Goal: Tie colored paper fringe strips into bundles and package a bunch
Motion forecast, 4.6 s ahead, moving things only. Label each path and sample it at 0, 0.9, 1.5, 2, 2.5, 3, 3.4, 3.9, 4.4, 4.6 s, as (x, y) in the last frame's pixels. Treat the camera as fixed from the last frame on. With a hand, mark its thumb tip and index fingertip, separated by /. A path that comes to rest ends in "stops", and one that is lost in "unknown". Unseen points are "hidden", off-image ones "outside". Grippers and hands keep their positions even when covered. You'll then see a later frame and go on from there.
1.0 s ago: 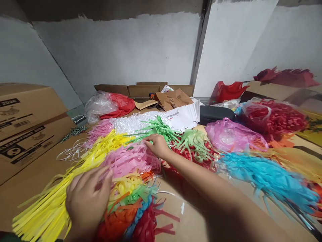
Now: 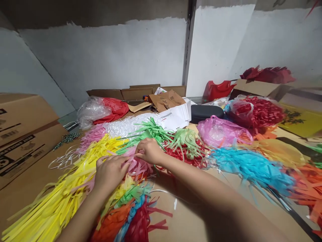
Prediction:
pink paper fringe sheet: (128, 161) (163, 101) (190, 169) (203, 180) (206, 189) (206, 196) (208, 194) (203, 189) (203, 187) (208, 188)
left hand: (129, 159)/(130, 158) (173, 114)/(165, 109) (207, 178)/(204, 171) (200, 196)/(208, 183) (208, 205)/(212, 196) (192, 205)/(191, 189) (199, 199)/(202, 200) (194, 181)/(191, 187) (195, 180)/(193, 180) (199, 188)/(201, 188)
right hand: (134, 155)/(137, 153) (149, 187)/(152, 183) (225, 220)/(201, 206) (221, 175)/(205, 172) (242, 209)/(237, 192) (229, 211)/(221, 205) (223, 207)/(219, 207) (210, 184)/(210, 185) (211, 180)/(213, 179) (218, 190)/(217, 188)

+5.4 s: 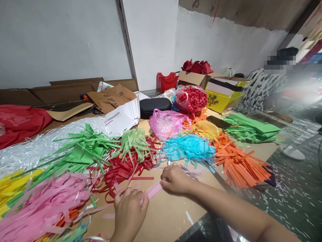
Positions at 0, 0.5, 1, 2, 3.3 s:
left hand: (144, 192)/(144, 201) (151, 196)/(150, 194) (149, 192)/(149, 193) (146, 194)/(150, 194) (150, 194)/(152, 196)
right hand: (162, 182)/(164, 184) (161, 186)/(160, 185) (159, 185)/(159, 182) (161, 186)/(161, 185) (157, 187)/(160, 187)

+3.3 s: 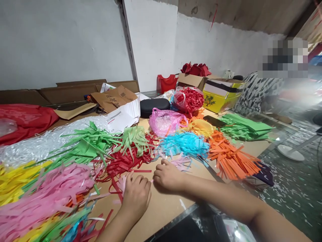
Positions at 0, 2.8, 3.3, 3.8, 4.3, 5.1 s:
pink paper fringe sheet: (152, 177) (147, 224) (144, 239) (138, 231) (129, 228) (117, 232)
left hand: (148, 183)/(150, 185) (155, 212)/(154, 214) (155, 224)/(156, 223) (139, 229)/(143, 229) (126, 240)/(132, 239) outside
right hand: (154, 177)/(158, 178) (155, 214)/(159, 210) (153, 225)/(157, 227) (147, 224)/(149, 230) (132, 240)/outside outside

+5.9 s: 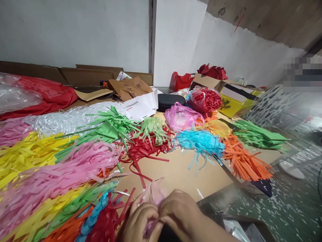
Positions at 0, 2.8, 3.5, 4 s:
pink paper fringe sheet: (154, 202) (170, 204) (173, 213) (169, 211)
thin white ribbon: (122, 193) (165, 175) (164, 175) (158, 177)
left hand: (155, 216)/(155, 223) (167, 190)/(165, 185) (175, 197)/(171, 197) (173, 199)/(168, 200)
right hand: (163, 219)/(160, 219) (177, 191)/(172, 206) (182, 205)/(177, 208) (173, 197)/(171, 197)

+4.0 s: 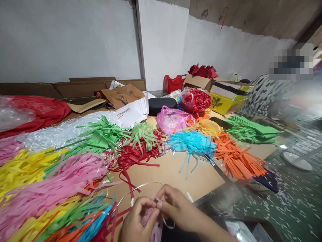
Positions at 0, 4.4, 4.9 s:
pink paper fringe sheet: (152, 220) (130, 220) (130, 220)
left hand: (158, 208)/(155, 208) outside outside

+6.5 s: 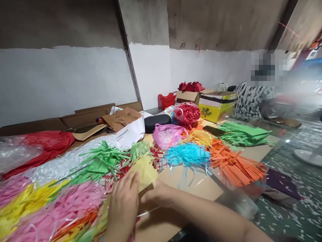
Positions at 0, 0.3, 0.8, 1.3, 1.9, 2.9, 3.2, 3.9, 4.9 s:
yellow paper fringe sheet: (141, 178) (156, 190) (156, 194) (155, 197) (156, 194) (154, 193) stops
left hand: (133, 190)/(142, 173) (149, 205)/(159, 192) (147, 203)/(151, 207) (144, 196)/(144, 204) (146, 195)/(148, 196) (145, 195)/(145, 205) (144, 196)/(146, 198) (146, 198)/(150, 199) (144, 196)/(148, 195)
right hand: (133, 198)/(133, 188) (189, 156)/(186, 153) (165, 188)/(167, 191) (161, 187)/(162, 187) (161, 187)/(162, 182) (163, 183)/(164, 185) (163, 182)/(163, 182) (161, 186)/(163, 188) (163, 184)/(163, 185)

